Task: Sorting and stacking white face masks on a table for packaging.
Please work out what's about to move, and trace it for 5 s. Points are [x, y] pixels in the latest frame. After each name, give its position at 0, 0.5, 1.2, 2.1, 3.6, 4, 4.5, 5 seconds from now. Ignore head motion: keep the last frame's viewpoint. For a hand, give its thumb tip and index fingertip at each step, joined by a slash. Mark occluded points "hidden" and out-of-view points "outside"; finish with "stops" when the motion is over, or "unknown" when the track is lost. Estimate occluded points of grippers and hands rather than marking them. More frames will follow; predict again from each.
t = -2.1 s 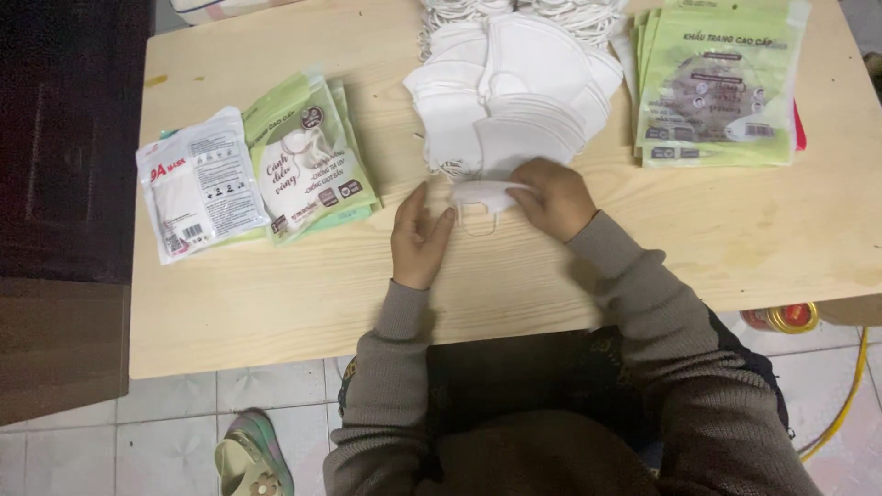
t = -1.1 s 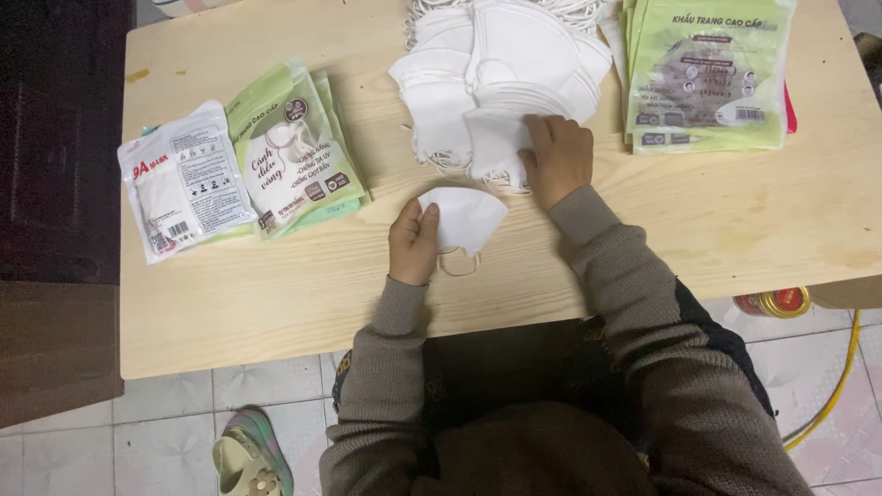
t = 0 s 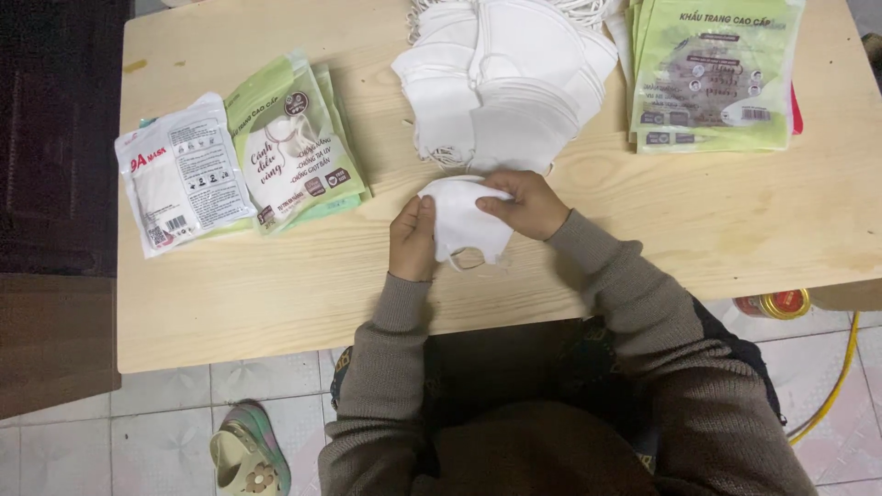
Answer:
stack of white face masks: [464, 218] [469, 221] [469, 223] [465, 218] [465, 214] [467, 214] [466, 215] [444, 214]
white face mask: [515, 135] [515, 135] [506, 146] [466, 218] hidden hidden hidden hidden
white face mask: hidden hidden hidden [520, 133] [464, 210] hidden hidden hidden
white face mask: hidden hidden hidden hidden [511, 126] [511, 126] [511, 129] [487, 179]
left hand: [422, 198]/[438, 195] [424, 203]/[436, 198] [425, 203]/[436, 198] [427, 200]/[435, 187] [424, 197]/[430, 184] [426, 199]/[432, 186] [429, 200]/[441, 197] [418, 196]/[425, 183]
right hand: [477, 201]/[476, 191] [524, 155]/[535, 123] [524, 157]/[537, 123] [481, 196]/[484, 195] [472, 203]/[482, 195] [512, 147]/[514, 129] [531, 140]/[539, 108] [498, 167]/[506, 157]

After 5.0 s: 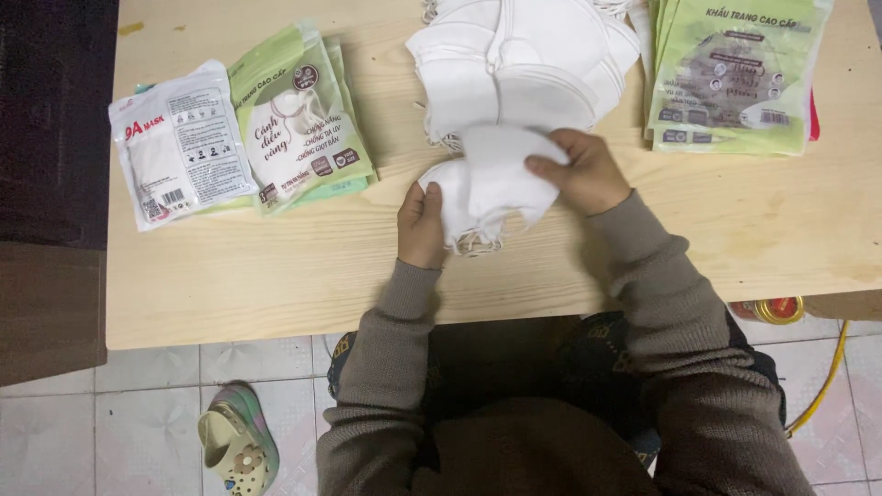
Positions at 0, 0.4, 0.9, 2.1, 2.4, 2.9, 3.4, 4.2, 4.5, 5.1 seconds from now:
stack of white face masks: [455, 204] [476, 202] [479, 205] [470, 204] [478, 201] [483, 204] stops
white face mask: [509, 169] [480, 196] hidden hidden hidden hidden hidden hidden hidden hidden
white face mask: hidden [536, 111] [536, 111] [534, 136] [487, 192] hidden hidden hidden hidden hidden
white face mask: hidden hidden hidden hidden [535, 108] [535, 108] [528, 130] [492, 204] hidden hidden
white face mask: hidden hidden hidden hidden hidden hidden hidden [535, 101] [536, 102] [555, 116]
left hand: [429, 183]/[436, 170] [431, 180]/[439, 167] [441, 187]/[446, 175] [436, 185]/[442, 172] [433, 182]/[444, 170] [444, 188]/[448, 175] [451, 193]/[468, 177] [449, 180]/[459, 176] [454, 184]/[464, 186] [443, 182]/[453, 186]
right hand: [518, 158]/[526, 148] [490, 183]/[501, 178] [552, 130]/[566, 103] [546, 137]/[559, 124] [505, 183]/[512, 176] [529, 142]/[541, 112] [555, 120]/[564, 114] [550, 121]/[561, 96] [561, 124]/[582, 82] [595, 101]/[608, 90]

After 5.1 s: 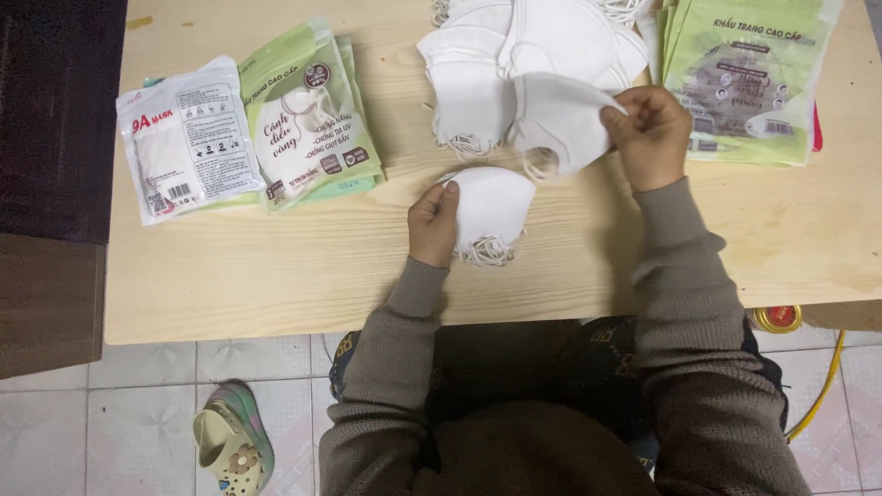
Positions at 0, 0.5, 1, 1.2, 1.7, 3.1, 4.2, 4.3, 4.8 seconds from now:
white face mask: [562, 121] [510, 198] [503, 196] [528, 172] [500, 204] hidden hidden hidden hidden
white face mask: hidden hidden hidden hidden hidden [571, 119] [540, 209] [523, 219] [499, 220]
left hand: [449, 184]/[459, 189] [442, 177]/[460, 178] [447, 178]/[466, 180] [442, 180]/[460, 183] [447, 194]/[457, 191] [461, 186]/[441, 217] [451, 193]/[460, 190] stops
right hand: [602, 108]/[616, 97] [537, 172]/[544, 162] [533, 169]/[541, 160] [559, 149]/[566, 143] [525, 182]/[530, 176] [576, 128]/[596, 78] [534, 202]/[533, 165] [511, 206]/[511, 176] [491, 184]/[502, 163]

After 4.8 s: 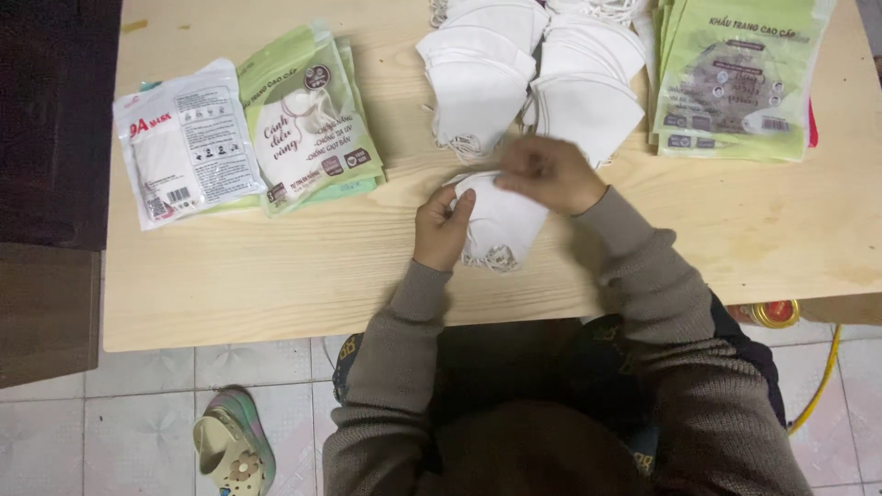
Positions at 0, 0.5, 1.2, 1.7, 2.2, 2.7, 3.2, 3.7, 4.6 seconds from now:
stack of white face masks: [499, 219] [499, 213] [503, 223] [472, 224] [442, 218] [473, 202] [477, 192] [477, 191] [457, 181]
white face mask: hidden hidden hidden [465, 137] [466, 132] [514, 143] [511, 131] [542, 163] [451, 172]
left hand: [464, 191]/[467, 184] [467, 192]/[469, 204] [474, 199]/[458, 225] [437, 204]/[434, 212] [396, 195]/[399, 181] [444, 173]/[447, 164] [442, 165]/[445, 154] [458, 162]/[458, 149] [408, 165]/[406, 149]
right hand: [495, 181]/[506, 161] [471, 54]/outside [473, 111]/[489, 56] [478, 137]/[485, 111] [482, 165]/[489, 123] [544, 120]/[555, 105] [524, 159]/[545, 115] [557, 148]/[556, 142] [504, 142]/[508, 142]

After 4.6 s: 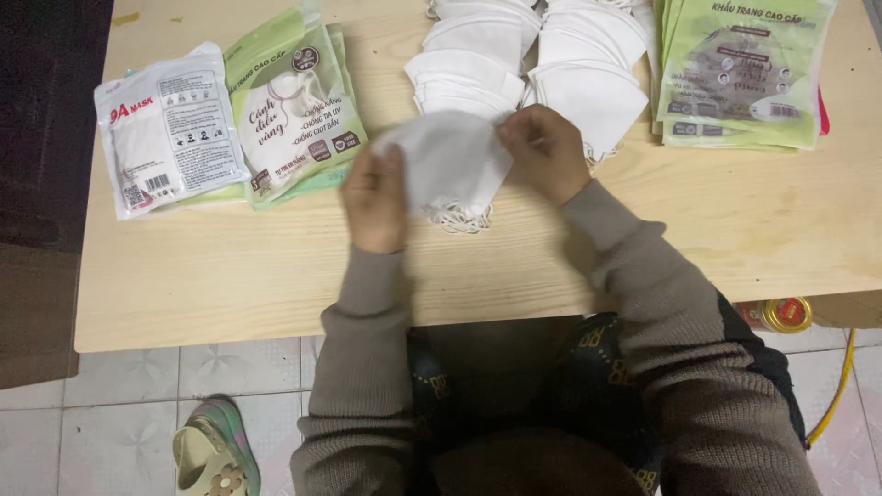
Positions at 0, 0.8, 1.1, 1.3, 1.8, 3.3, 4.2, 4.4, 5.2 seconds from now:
stack of white face masks: [448, 168] [398, 171] [468, 205] [458, 197] [467, 192] [438, 195] [459, 196] stops
white face mask: hidden hidden [469, 121] [479, 129] [476, 185] hidden hidden hidden hidden
white face mask: hidden hidden hidden hidden [479, 113] [483, 170] [462, 192] [456, 188] hidden
left hand: [393, 148]/[392, 131] [334, 163]/[336, 145] [430, 177]/[439, 174] [422, 172]/[426, 158] [423, 171]/[429, 158] [415, 167]/[419, 153] [425, 165]/[431, 153] [422, 166]/[425, 150] [429, 184]/[441, 169]
right hand: [498, 128]/[502, 129] [474, 151]/[494, 92] [487, 145]/[500, 110] [506, 122]/[514, 109] [487, 172]/[488, 158] [494, 144]/[498, 131] [471, 170]/[478, 153] [464, 184]/[472, 153] [497, 142]/[509, 98]

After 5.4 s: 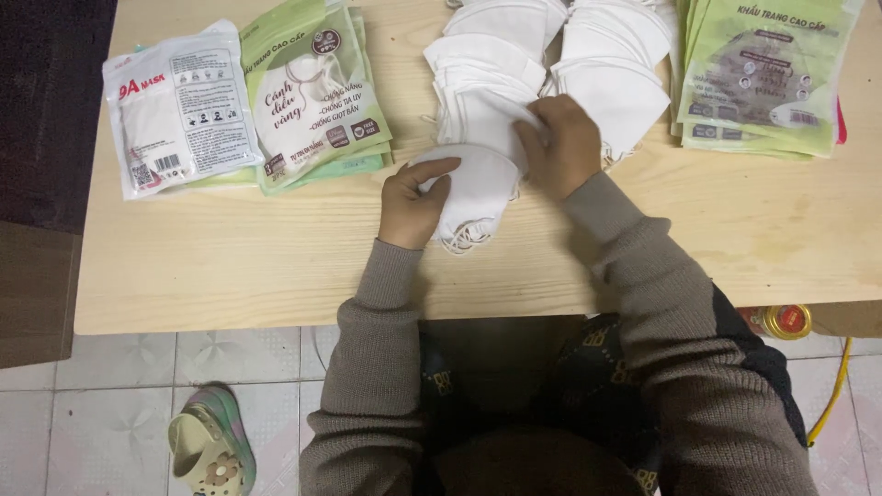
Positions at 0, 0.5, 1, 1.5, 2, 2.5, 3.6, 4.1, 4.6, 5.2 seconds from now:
white face mask: [492, 121] [494, 168] [472, 195] hidden hidden hidden hidden hidden hidden hidden
white face mask: hidden hidden [485, 119] [487, 124] [522, 102] [485, 181] hidden hidden hidden hidden
white face mask: hidden hidden hidden hidden hidden [488, 110] [531, 92] [490, 173] [484, 185] hidden
left hand: [445, 178]/[455, 159] [428, 142]/[452, 152] [440, 172]/[447, 176] [446, 170]/[432, 200] [438, 160]/[448, 176] [432, 153]/[452, 158] [442, 163]/[442, 188] [429, 155]/[446, 164] [443, 163]/[453, 164] [445, 166]/[456, 169]
right hand: [519, 123]/[527, 112] [506, 148]/[506, 145] [513, 131]/[520, 112] [516, 128]/[520, 107] [567, 76]/[573, 80] [506, 157]/[508, 146] [566, 76]/[569, 85] [509, 148]/[515, 144] [516, 133]/[505, 134] [515, 136]/[531, 82]

